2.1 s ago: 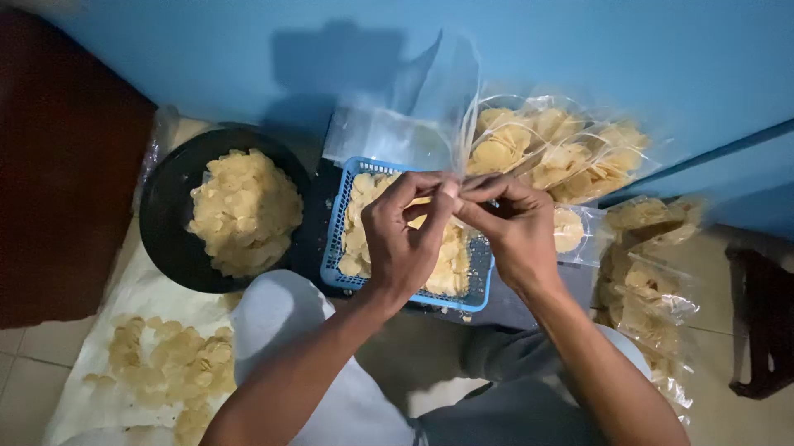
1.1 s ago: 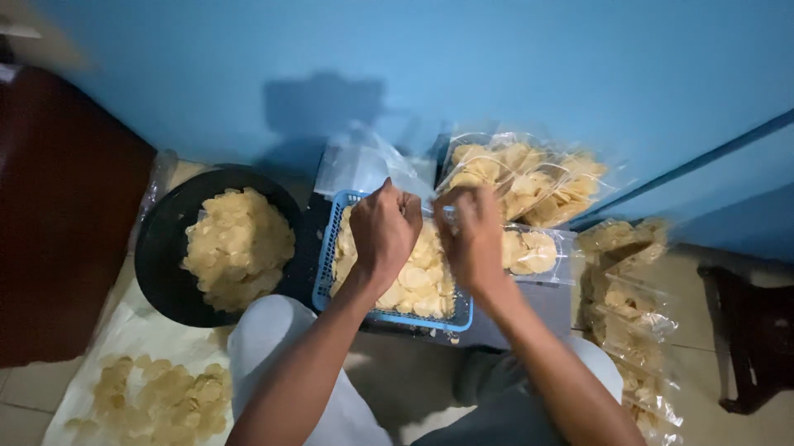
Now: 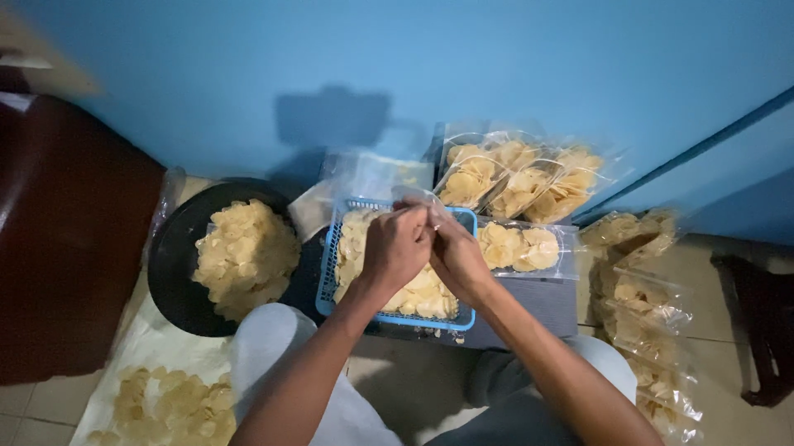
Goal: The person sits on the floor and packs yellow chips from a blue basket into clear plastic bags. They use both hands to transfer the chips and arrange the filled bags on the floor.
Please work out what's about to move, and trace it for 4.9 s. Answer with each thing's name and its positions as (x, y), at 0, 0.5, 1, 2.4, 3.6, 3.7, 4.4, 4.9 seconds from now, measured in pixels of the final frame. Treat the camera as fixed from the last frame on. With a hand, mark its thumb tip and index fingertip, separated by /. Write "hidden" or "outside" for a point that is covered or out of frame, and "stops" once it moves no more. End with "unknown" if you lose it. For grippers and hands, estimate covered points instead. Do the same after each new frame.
clear plastic zip bag: (354, 204) (463, 207) (453, 220) (517, 192) (428, 242) (422, 236) (426, 223) (378, 208)
left hand: (423, 226)/(416, 235) (475, 288)/(481, 287) (404, 174)/(386, 137) (481, 271)/(471, 272) (405, 273)/(425, 206) (410, 273)/(425, 197) (424, 226)/(430, 180) (400, 240)/(356, 166)
right hand: (430, 208)/(408, 194) (455, 170)/(442, 150) (460, 176)/(412, 173) (523, 139)/(510, 121) (428, 253)/(409, 242) (433, 236)/(413, 228) (427, 224)/(416, 208) (414, 280)/(403, 267)

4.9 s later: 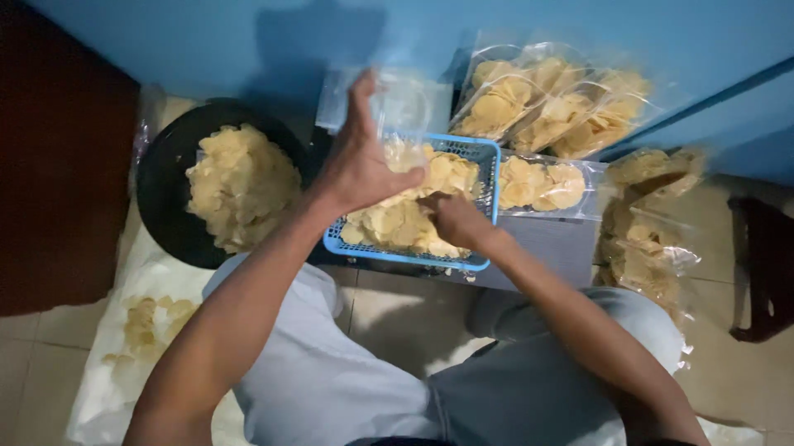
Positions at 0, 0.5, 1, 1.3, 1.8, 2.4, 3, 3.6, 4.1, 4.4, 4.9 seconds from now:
clear plastic zip bag: (399, 130) (400, 152) (431, 158) (440, 159) (444, 158) (446, 155) (446, 156) (411, 140) (409, 141) (417, 151) (434, 158)
handful of yellow chips: hidden hidden (477, 135) (468, 142) (452, 130) (449, 150) hidden hidden hidden hidden hidden
left hand: (423, 170)/(376, 75) (410, 190)/(393, 91) (425, 199)/(416, 109) (435, 198)/(424, 109) (437, 192)/(426, 106) (442, 194)/(429, 106) (449, 197)/(430, 105) (432, 176)/(395, 92) (427, 179)/(397, 92) (423, 190)/(409, 97) (429, 198)/(425, 109)
right hand: (428, 214)/(417, 200) (431, 196)/(423, 197) (498, 128)/(485, 105) (461, 137)/(464, 113) (474, 133)/(469, 119) (479, 132)/(502, 159) (473, 123)/(457, 119) (478, 189)/(482, 206) (456, 180)/(464, 160) (462, 175)/(466, 165) (473, 145)/(494, 149)

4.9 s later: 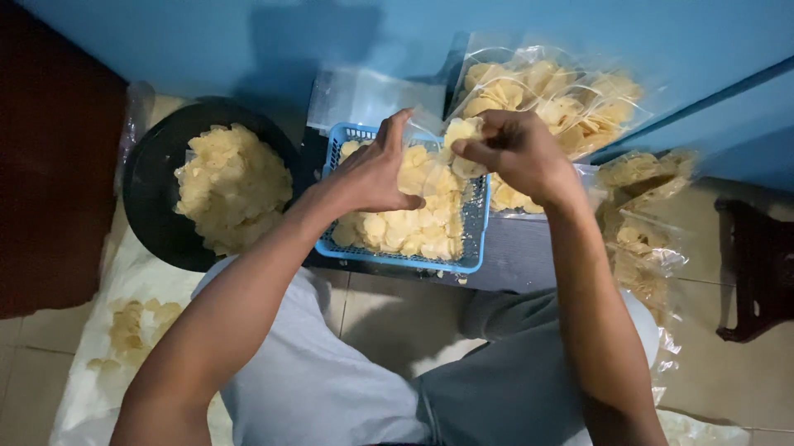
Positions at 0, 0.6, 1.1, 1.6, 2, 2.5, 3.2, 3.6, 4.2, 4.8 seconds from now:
clear plastic zip bag: (424, 161) (427, 161) (408, 148) (407, 146) (409, 145) (412, 150) (427, 161) (426, 161) (403, 151) (404, 151)
left hand: (420, 201)/(415, 112) (423, 202)/(417, 112) (427, 190)/(394, 95) (421, 186)/(397, 100) (422, 187)/(401, 101) (423, 194)/(403, 104) (431, 207)/(420, 108) (433, 209)/(417, 108) (412, 193)/(397, 103) (411, 196)/(398, 108)
right hand: (463, 148)/(484, 152) (460, 129)/(453, 130) (433, 235)/(448, 223) (458, 195)/(456, 198) (457, 204)/(456, 197) (459, 194)/(444, 197) (462, 124)/(459, 110) (473, 117)/(460, 113) (423, 220)/(440, 196) (461, 183)/(445, 183)

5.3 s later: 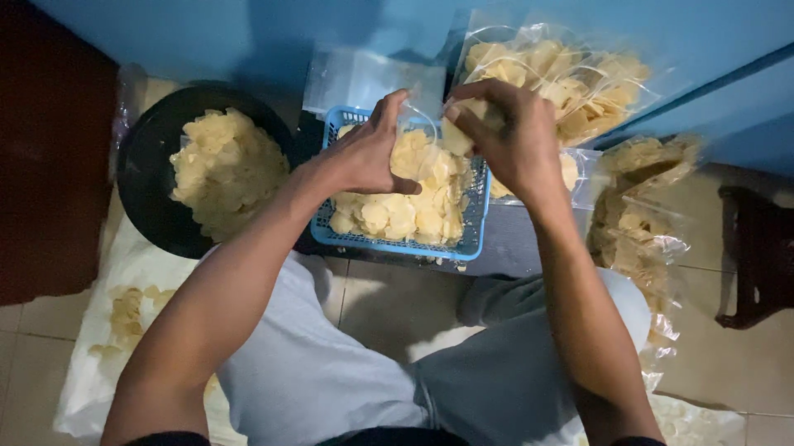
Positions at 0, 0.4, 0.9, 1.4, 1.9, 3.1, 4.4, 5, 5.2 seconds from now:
clear plastic zip bag: (416, 149) (418, 150) (412, 143) (400, 127) (398, 134) (420, 147) (407, 142) (419, 144) (423, 149)
handful of yellow chips: (462, 128) (438, 133) hidden hidden hidden hidden hidden hidden hidden
handful of yellow chips: hidden hidden hidden hidden hidden hidden (458, 177) (466, 131) (450, 122)
left hand: (421, 198)/(414, 94) (421, 198)/(407, 95) (417, 189)/(403, 87) (413, 171)/(391, 71) (404, 176)/(393, 83) (425, 187)/(417, 97) (408, 179)/(403, 88) (420, 187)/(417, 97) (426, 186)/(424, 96)
right hand: (450, 110)/(453, 98) (431, 119)/(448, 104) (491, 93)/(481, 90) (429, 197)/(442, 150) (441, 174)/(444, 158) (436, 126)/(452, 97) (463, 181)/(464, 169) (469, 129)/(475, 120) (461, 119)/(476, 123)

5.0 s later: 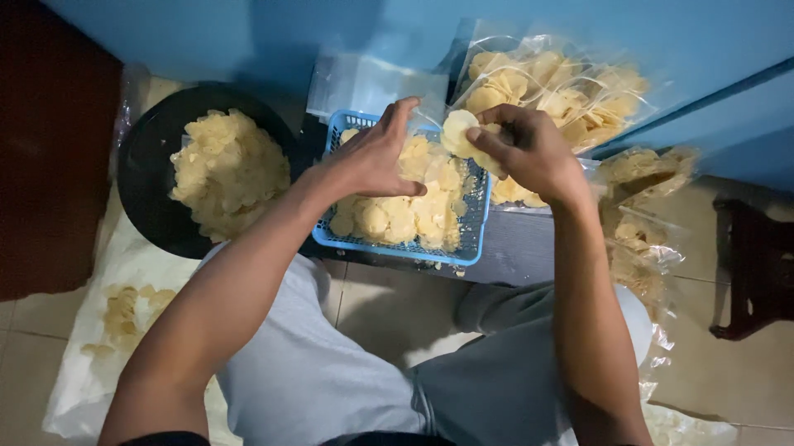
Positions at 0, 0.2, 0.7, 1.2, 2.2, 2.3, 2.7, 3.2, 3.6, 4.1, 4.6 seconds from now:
clear plastic zip bag: (422, 149) (426, 153) (425, 152) (427, 151) (395, 125) (394, 128) (399, 133) (405, 136) (405, 141) (410, 147) (418, 149)
handful of yellow chips: (469, 138) (453, 128) (467, 126) (444, 145) hidden hidden hidden hidden hidden hidden hidden
handful of yellow chips: hidden hidden hidden hidden hidden hidden hidden hidden hidden (484, 124) (468, 101)
left hand: (422, 192)/(422, 103) (428, 190)/(429, 102) (423, 188)/(427, 104) (428, 190)/(429, 99) (410, 165)/(382, 70) (405, 171)/(383, 75) (407, 176)/(389, 83) (410, 179)/(397, 92) (409, 183)/(399, 97) (412, 197)/(404, 103) (419, 196)/(415, 103)
right hand: (473, 135)/(477, 127) (464, 125)/(479, 130) (456, 124)/(466, 98) (460, 147)/(458, 94) (405, 241)/(386, 198) (398, 241)/(378, 196) (435, 185)/(420, 180) (460, 168)/(452, 167) (430, 193)/(440, 175) (479, 110)/(489, 110) (471, 95)/(480, 102)

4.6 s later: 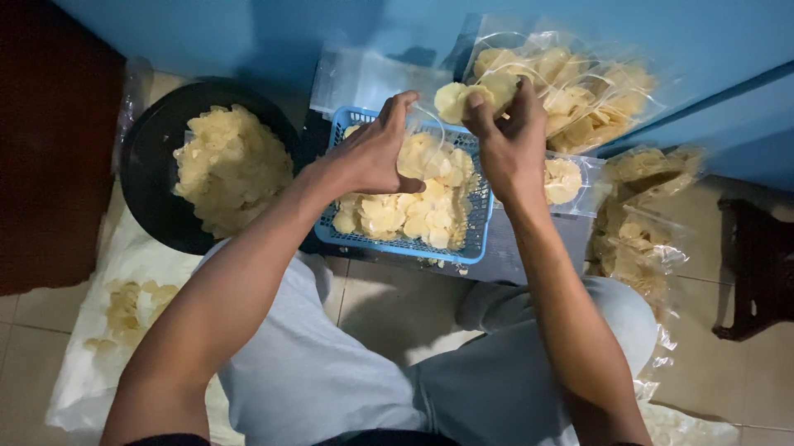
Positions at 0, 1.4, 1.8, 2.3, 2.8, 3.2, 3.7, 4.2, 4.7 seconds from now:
clear plastic zip bag: (422, 146) (432, 145) (432, 148) (421, 148) (389, 130) (406, 140) (424, 149) stops
handful of yellow chips: (474, 98) (480, 109) (469, 113) hidden hidden hidden hidden hidden hidden
left hand: (423, 194)/(420, 99) (432, 190)/(430, 102) (433, 191)/(429, 103) (429, 194)/(416, 101) (407, 169)/(381, 77) (409, 189)/(397, 88) (421, 202)/(424, 103) stops
right hand: (477, 92)/(485, 98) (481, 108)/(483, 114) (473, 110)/(473, 114) (518, 82)/(507, 93) (419, 231)/(408, 186) (440, 195)/(441, 203) (486, 109)/(492, 107) (479, 108)/(499, 121) (480, 111)/(494, 133)

